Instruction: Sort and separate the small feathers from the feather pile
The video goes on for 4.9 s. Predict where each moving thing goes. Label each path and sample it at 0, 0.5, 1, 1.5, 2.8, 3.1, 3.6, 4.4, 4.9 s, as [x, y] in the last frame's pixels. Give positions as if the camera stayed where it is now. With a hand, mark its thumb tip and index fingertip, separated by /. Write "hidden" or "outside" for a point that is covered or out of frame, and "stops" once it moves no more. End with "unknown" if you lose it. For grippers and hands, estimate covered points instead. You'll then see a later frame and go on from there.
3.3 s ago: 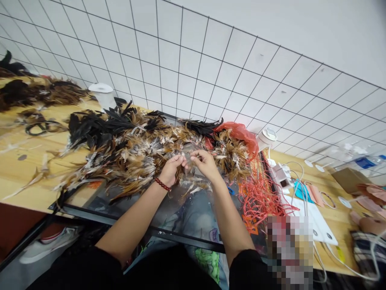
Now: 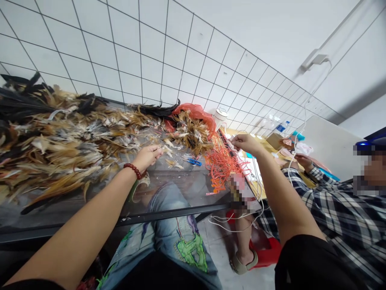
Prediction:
small bunch of brown feathers: [160, 152] [162, 151] [161, 151] [161, 150] [157, 152] [149, 156] stops
left hand: [164, 150]/[162, 154] [163, 150]/[162, 154] [164, 150]/[162, 154] [164, 150]/[162, 154] [160, 147]/[159, 153] [155, 144]/[152, 149] [160, 149]/[158, 154] [149, 143]/[146, 145] [151, 143]/[147, 146]

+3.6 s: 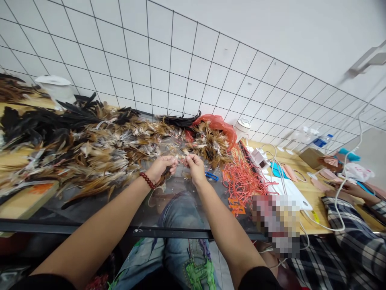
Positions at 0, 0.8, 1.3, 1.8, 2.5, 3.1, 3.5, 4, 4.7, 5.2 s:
small bunch of brown feathers: [168, 169] [164, 167] [166, 168] [164, 166] [173, 168] [175, 168] [174, 168] [173, 170] [179, 170] [179, 170]
left hand: [178, 160]/[176, 165] [169, 153]/[166, 156] [170, 153]/[167, 156] [168, 151]/[166, 154] [181, 161]/[180, 161] [184, 160]/[180, 165] [182, 161]/[181, 165] [182, 160]/[180, 164] [187, 166]/[185, 167] [187, 166]/[184, 169]
right hand: [186, 156]/[186, 160] [203, 150]/[203, 156] [203, 150]/[205, 151] [195, 162]/[193, 163] [181, 166]/[177, 164] [184, 160]/[183, 158] [183, 160]/[184, 158] [195, 156]/[195, 160] [185, 161]/[185, 163] [184, 160]/[184, 162]

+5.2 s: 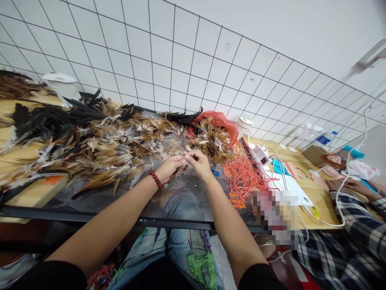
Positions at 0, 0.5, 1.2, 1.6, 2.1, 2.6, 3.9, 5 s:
small bunch of brown feathers: [181, 165] [175, 164] [177, 160] [184, 164] [181, 160] [174, 170] [181, 164] [184, 163]
left hand: [188, 161]/[186, 164] [183, 155]/[180, 160] [180, 155]/[178, 161] [188, 171]/[184, 175] [185, 157]/[182, 163] [185, 158]/[182, 161] [183, 166]/[184, 170] [190, 164]/[189, 171]

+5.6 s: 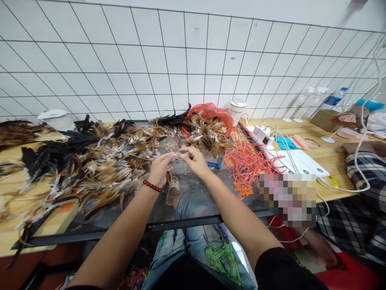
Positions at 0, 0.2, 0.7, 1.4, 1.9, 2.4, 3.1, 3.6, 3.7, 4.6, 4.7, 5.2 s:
small bunch of brown feathers: [173, 161] [172, 171] [172, 171] [177, 160] [173, 161] [177, 158] [175, 159] [174, 158] [174, 160] [176, 162] [178, 161] [181, 162]
left hand: [176, 154]/[175, 157] [180, 159]/[180, 162] [175, 156]/[176, 157] [184, 163]/[183, 161] [175, 156]/[171, 154] [180, 157]/[177, 157] [179, 157]/[176, 157] [177, 156]/[174, 156] [176, 155]/[174, 154] [175, 153]/[174, 153] [177, 154]/[176, 154] [178, 156]/[177, 155]
right hand: [182, 155]/[178, 151] [186, 158]/[175, 146] [184, 156]/[181, 158] [184, 154]/[180, 156] [176, 162]/[177, 166] [184, 151]/[182, 153] [180, 153]/[179, 155] [178, 156]/[177, 157] [176, 158]/[175, 159] [178, 155]/[181, 156] stops

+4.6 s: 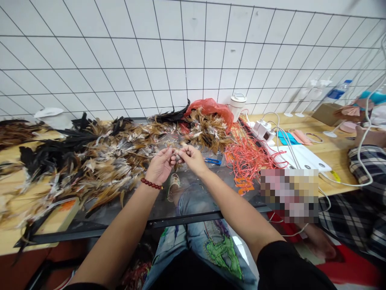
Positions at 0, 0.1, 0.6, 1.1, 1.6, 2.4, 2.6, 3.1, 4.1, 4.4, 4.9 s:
small bunch of brown feathers: [176, 159] [177, 159] [181, 159] [186, 165] [179, 163] [179, 163] [180, 162] [180, 157] [178, 157] [180, 157] [177, 154]
left hand: [174, 150]/[173, 150] [176, 151]/[176, 151] [177, 153]/[176, 152] [181, 155]/[177, 154] [180, 155]/[175, 149] [179, 158]/[181, 158] [180, 157]/[180, 156] [179, 158]/[178, 160] [178, 154]/[178, 156] [185, 161]/[182, 161] [179, 154]/[176, 157]
right hand: [177, 152]/[180, 153] [177, 151]/[181, 153] [179, 151]/[181, 153] [182, 148]/[183, 150] [179, 157]/[175, 158] [177, 156]/[174, 156] [182, 153]/[180, 154] [187, 149]/[186, 150] [178, 152]/[179, 154] stops

